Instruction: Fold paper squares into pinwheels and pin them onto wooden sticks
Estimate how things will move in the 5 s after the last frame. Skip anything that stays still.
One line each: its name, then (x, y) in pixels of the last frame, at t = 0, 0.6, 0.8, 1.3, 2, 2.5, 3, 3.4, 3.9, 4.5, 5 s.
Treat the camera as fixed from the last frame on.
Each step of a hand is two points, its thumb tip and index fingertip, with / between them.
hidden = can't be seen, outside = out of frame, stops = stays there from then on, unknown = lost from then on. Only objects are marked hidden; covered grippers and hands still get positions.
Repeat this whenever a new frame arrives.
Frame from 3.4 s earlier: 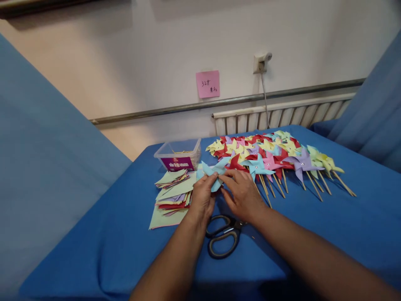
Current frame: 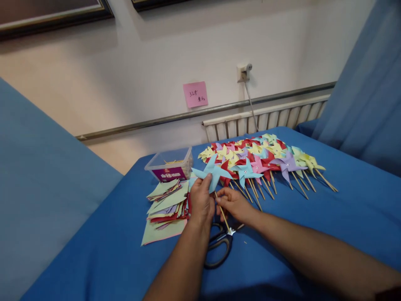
light blue paper pinwheel: (212, 173) (210, 178) (212, 178) (217, 175) (218, 176) (219, 175) (220, 175) (220, 175) (221, 175) (224, 174) (224, 174)
thin wooden stick: (222, 211) (231, 204) (230, 206) (228, 203) (230, 204) (231, 204) (228, 202) (227, 199) (231, 203) (228, 200) (227, 200)
left hand: (212, 173)/(209, 177) (214, 177)/(212, 180) (215, 178)/(213, 182) (220, 180)/(218, 185) (221, 180)/(219, 184) (222, 180)/(219, 186) stops
right hand: (214, 198)/(216, 199) (223, 186)/(224, 192) (223, 186)/(222, 192) (224, 186)/(223, 189) (222, 189)/(226, 189) (223, 189)/(228, 189) (224, 188)/(228, 190) (227, 183)/(226, 186) (225, 186)/(227, 190) stops

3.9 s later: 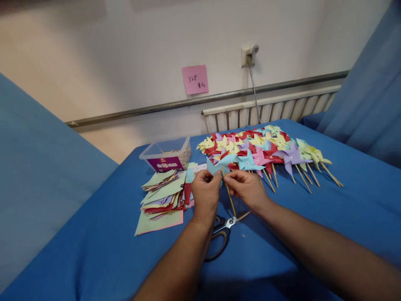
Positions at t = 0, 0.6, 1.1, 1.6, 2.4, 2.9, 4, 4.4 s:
left hand: (220, 171)/(217, 178) (221, 171)/(216, 180) (221, 172)/(217, 179) (221, 172)/(217, 180) (221, 172)/(217, 179) (221, 172)/(217, 180) (224, 172)/(216, 170) (225, 173)/(218, 169)

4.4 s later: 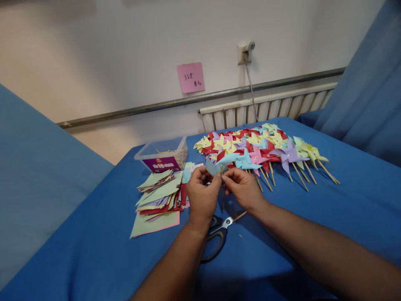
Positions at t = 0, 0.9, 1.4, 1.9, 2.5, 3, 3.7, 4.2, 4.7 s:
light blue paper pinwheel: (219, 164) (218, 165) (218, 166) (218, 163) (221, 166) (219, 168) (223, 173) (226, 177) (227, 178)
thin wooden stick: (223, 191) (222, 189) (222, 189) (221, 187) (222, 192) (220, 195) (224, 203) (229, 208) (228, 211)
left hand: (221, 174)/(214, 169) (222, 175)/(216, 169) (223, 175)/(215, 167) (222, 173)/(214, 166) (216, 168)/(213, 167) (219, 171)/(216, 171) (223, 173)/(220, 170) (228, 176)/(226, 174) (227, 177)/(225, 173)
right hand: (219, 176)/(224, 182) (220, 179)/(222, 183) (220, 180)/(221, 184) (219, 180)/(222, 182) (219, 180)/(219, 181) (216, 185)/(218, 186) (226, 171)/(228, 172) (230, 169)/(226, 167) unknown

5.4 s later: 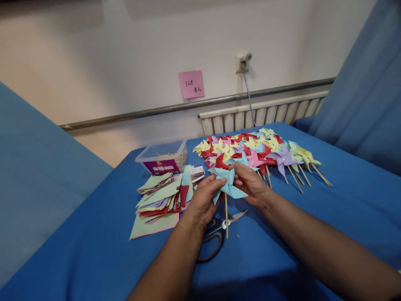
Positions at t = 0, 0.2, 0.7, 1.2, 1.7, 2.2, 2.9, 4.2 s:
light blue paper pinwheel: (227, 182) (227, 182) (226, 179) (223, 179) (224, 180) (220, 175) (216, 175) (221, 176)
thin wooden stick: (227, 212) (227, 210) (229, 210) (225, 208) (226, 208) (221, 203) stops
left hand: (229, 180)/(228, 176) (230, 180)/(228, 174) (227, 177)/(225, 174) (225, 176)/(222, 173) (225, 177)/(222, 174) (225, 177)/(222, 174) (222, 176)/(216, 173) (228, 178)/(226, 173)
right hand: (235, 165)/(230, 170) (235, 163)/(230, 168) (227, 176)/(225, 169) (228, 172)/(224, 170) (227, 173)/(225, 169) (229, 175)/(222, 168) (220, 186)/(221, 163) (222, 177)/(228, 180)

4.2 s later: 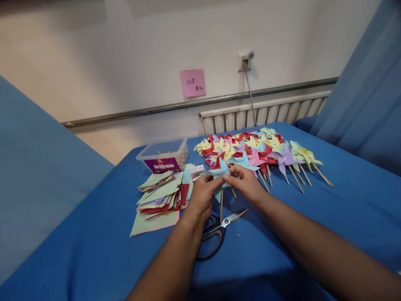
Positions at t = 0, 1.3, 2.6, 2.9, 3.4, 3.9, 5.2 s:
thin wooden stick: (222, 201) (233, 202) (222, 204) stops
left hand: (229, 177)/(226, 172) (224, 172)/(224, 173) (223, 175)/(221, 172) stops
right hand: (223, 176)/(229, 179) (227, 171)/(230, 175) (226, 173)/(228, 177) (225, 175)/(229, 181) (224, 174)/(230, 182) stops

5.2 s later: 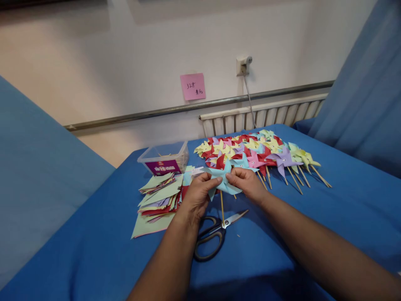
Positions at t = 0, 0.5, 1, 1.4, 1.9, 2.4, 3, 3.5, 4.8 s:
light blue paper pinwheel: (224, 180) (224, 179) (209, 171) (210, 172) (209, 169) (209, 169) (270, 157) (305, 155) (301, 156)
thin wooden stick: (222, 205) (222, 204) (217, 193) (216, 194) (216, 189) (217, 189) (272, 179) (314, 171) (312, 172)
left hand: (225, 179)/(221, 177) (226, 180)/(222, 177) (212, 170)/(207, 170) (213, 170)/(208, 171) (211, 168)/(205, 168) (212, 168)/(207, 167) (216, 169)/(215, 165) (223, 176)/(222, 171) (226, 178)/(225, 174)
right hand: (226, 175)/(233, 184) (228, 172)/(233, 183) (224, 177)/(223, 184) (213, 197)/(218, 198) (211, 193)/(218, 191) (211, 193)/(219, 191) (269, 178)/(273, 183) (313, 174)/(312, 178) (320, 173)/(320, 178)

